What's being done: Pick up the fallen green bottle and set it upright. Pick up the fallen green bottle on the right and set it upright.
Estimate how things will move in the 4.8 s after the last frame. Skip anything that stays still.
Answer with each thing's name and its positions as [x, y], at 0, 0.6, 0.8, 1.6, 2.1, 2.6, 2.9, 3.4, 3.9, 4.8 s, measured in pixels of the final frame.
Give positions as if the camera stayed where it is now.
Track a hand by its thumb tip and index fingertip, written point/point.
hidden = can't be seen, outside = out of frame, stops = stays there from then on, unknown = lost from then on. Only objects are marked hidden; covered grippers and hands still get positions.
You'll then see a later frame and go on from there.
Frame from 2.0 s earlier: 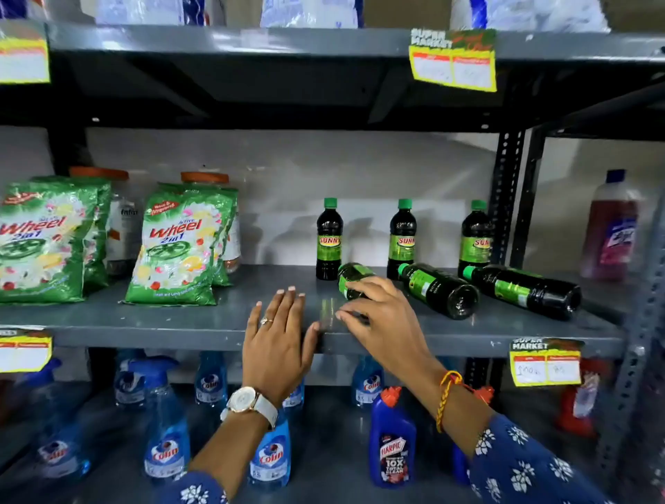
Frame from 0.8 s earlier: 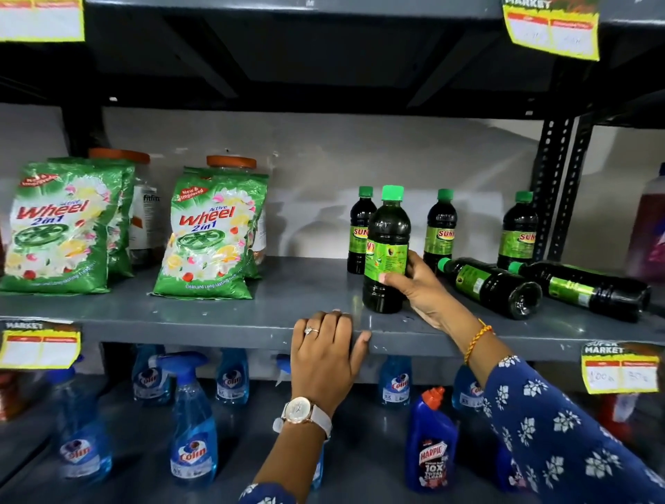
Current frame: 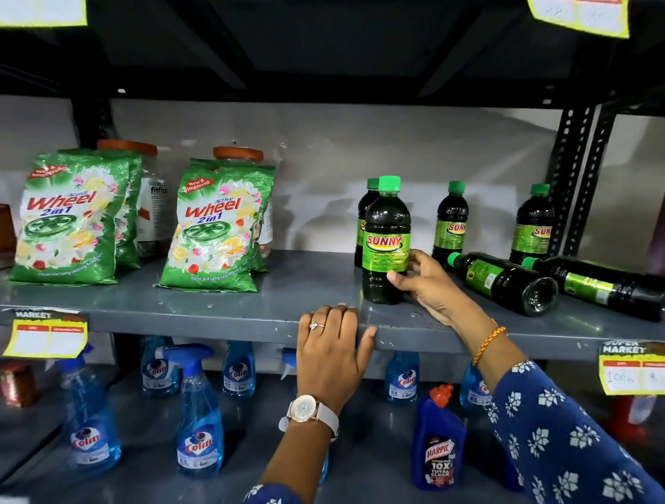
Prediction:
dark Sunny bottle with green cap: [504, 283] [504, 283] [504, 283] [504, 283] [494, 271] [516, 245] [503, 247] [497, 247] [494, 247] [520, 257]
left hand: [367, 324]/[349, 322] [365, 324]/[348, 326] [366, 324]/[348, 325] [418, 324]/[401, 303] [500, 336]/[457, 321] stops
right hand: [385, 281]/[391, 258] [377, 284]/[391, 262] [378, 292]/[393, 264] [482, 241]/[501, 220] [495, 280]/[500, 263] [500, 256]/[517, 239] [492, 258]/[502, 227] [487, 283]/[495, 260] [482, 278]/[495, 260] [502, 316]/[518, 288]

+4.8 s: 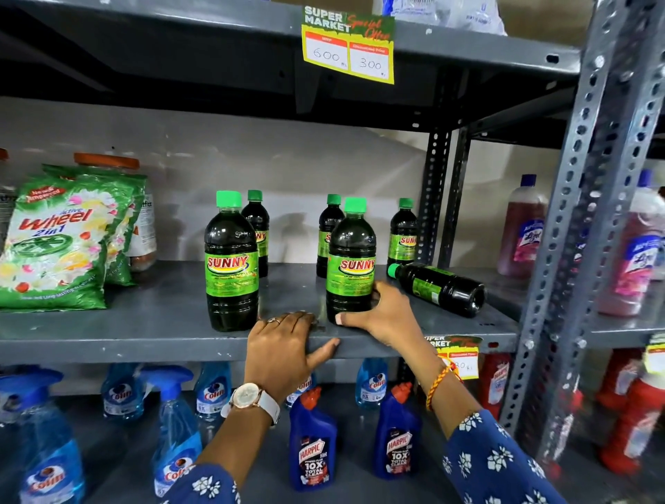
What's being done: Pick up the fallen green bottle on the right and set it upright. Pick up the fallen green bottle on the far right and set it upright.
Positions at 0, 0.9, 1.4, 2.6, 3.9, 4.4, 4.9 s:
dark Sunny bottle with green cap: [439, 288] [439, 288] [435, 287] [438, 259] [428, 258] [429, 258] [445, 268]
left hand: [335, 337]/[307, 327] [336, 340]/[309, 325] [441, 316]/[423, 312] [436, 315]/[416, 317] [437, 317]/[414, 314] [436, 317]/[414, 314] [434, 318]/[411, 322]
right hand: [335, 320]/[353, 294] [336, 327]/[354, 296] [423, 282]/[449, 270] [428, 273]/[447, 255] [423, 290]/[428, 269] [418, 292]/[429, 269] [437, 310]/[446, 283]

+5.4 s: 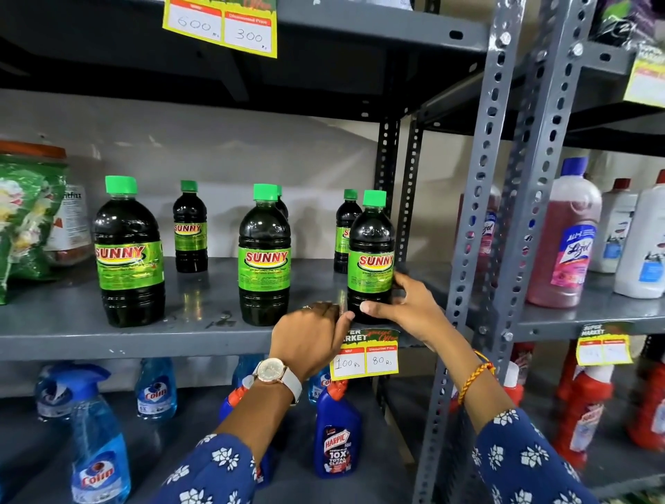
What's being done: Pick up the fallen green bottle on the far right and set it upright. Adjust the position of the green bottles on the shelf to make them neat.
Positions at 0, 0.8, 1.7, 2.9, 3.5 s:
left hand: [350, 312]/[336, 313] [163, 299]/[74, 278] [159, 300]/[115, 297] [289, 304]/[244, 284] [290, 304]/[246, 285]
right hand: [356, 308]/[366, 275] [232, 325]/[282, 284] [237, 319]/[276, 286] [350, 318]/[367, 289] [351, 316]/[368, 285]

